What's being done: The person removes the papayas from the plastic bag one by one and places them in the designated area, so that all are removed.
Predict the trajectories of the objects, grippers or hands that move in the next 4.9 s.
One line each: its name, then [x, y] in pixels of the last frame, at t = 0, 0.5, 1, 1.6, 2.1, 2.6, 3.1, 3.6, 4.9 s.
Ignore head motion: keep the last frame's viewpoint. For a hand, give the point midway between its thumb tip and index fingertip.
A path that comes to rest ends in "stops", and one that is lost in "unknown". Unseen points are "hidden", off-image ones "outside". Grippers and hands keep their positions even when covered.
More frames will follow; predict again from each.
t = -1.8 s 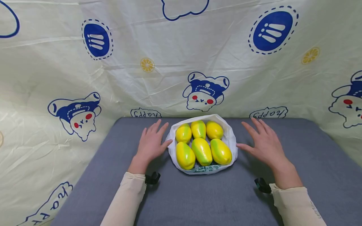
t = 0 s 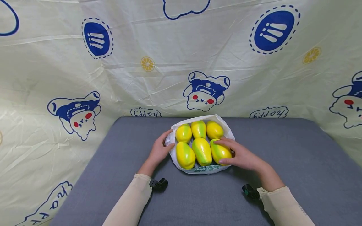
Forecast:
yellow-green papaya: [221, 151] [221, 151] [224, 146] [241, 132] [250, 133] [254, 137] [254, 137] [253, 137] [249, 137]
right hand: [221, 151] [221, 150] [225, 145] [243, 131] [252, 131] [255, 135] [256, 135] [256, 134] [241, 129]

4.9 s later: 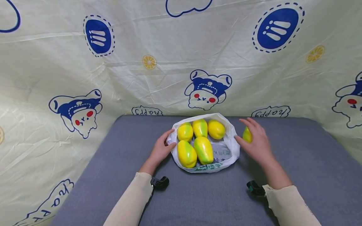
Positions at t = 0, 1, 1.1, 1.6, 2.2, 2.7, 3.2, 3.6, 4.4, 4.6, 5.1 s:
yellow-green papaya: [204, 150] [204, 150] [204, 150] [203, 151] [204, 150] [215, 135] [247, 118] [261, 118] [271, 130] [271, 133] [268, 137]
right hand: [243, 128] [209, 145] [208, 146] [206, 151] [207, 150] [219, 136] [251, 116] [264, 115] [274, 126] [274, 129] [272, 133]

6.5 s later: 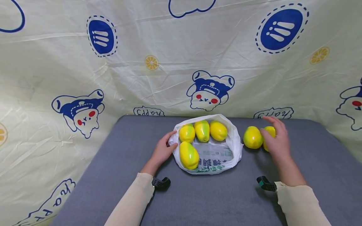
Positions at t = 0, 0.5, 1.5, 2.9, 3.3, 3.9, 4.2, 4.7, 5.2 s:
yellow-green papaya: [189, 155] [189, 155] [189, 155] [208, 140] [234, 138] [270, 145] [276, 152] [277, 159] [279, 161]
right hand: [268, 122] [233, 125] [191, 155] [212, 143] [237, 139] [275, 143] [282, 147] [283, 154] [286, 154]

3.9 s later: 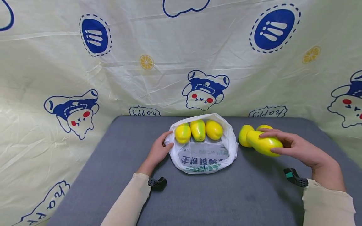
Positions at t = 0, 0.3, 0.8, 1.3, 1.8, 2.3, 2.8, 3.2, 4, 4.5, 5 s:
yellow-green papaya: [264, 143] [270, 149] [271, 157] [273, 159] stops
right hand: [269, 142] [276, 145] [277, 152] [280, 151] [284, 138] [275, 118] [253, 118] [240, 124] [231, 134] [233, 137] [232, 138]

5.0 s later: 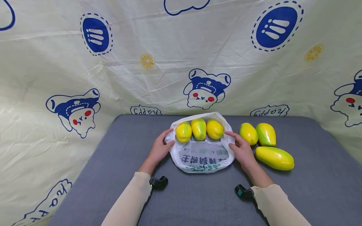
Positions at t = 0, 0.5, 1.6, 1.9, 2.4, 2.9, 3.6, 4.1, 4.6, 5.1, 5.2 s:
yellow-green papaya: [184, 132] [184, 132] [183, 131] [183, 131] [182, 132] [182, 132] [181, 131] [169, 123] [152, 121] [149, 126] [148, 127]
left hand: [180, 134] [181, 129] [190, 128] [191, 129] [191, 131] [190, 132] [188, 129] [173, 119] [157, 120] [154, 125] [154, 125]

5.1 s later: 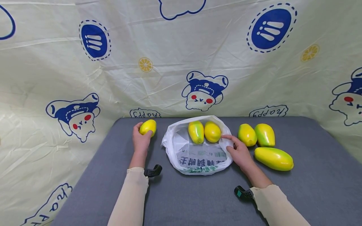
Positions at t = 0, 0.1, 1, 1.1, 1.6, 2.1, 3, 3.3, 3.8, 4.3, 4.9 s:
yellow-green papaya: [148, 129] [147, 130] [146, 131] [146, 131] [150, 132] [156, 131] stops
left hand: [153, 127] [153, 128] [153, 130] [153, 130] [153, 126] [158, 123] [190, 126] [196, 131] [197, 133] [198, 134] [201, 129]

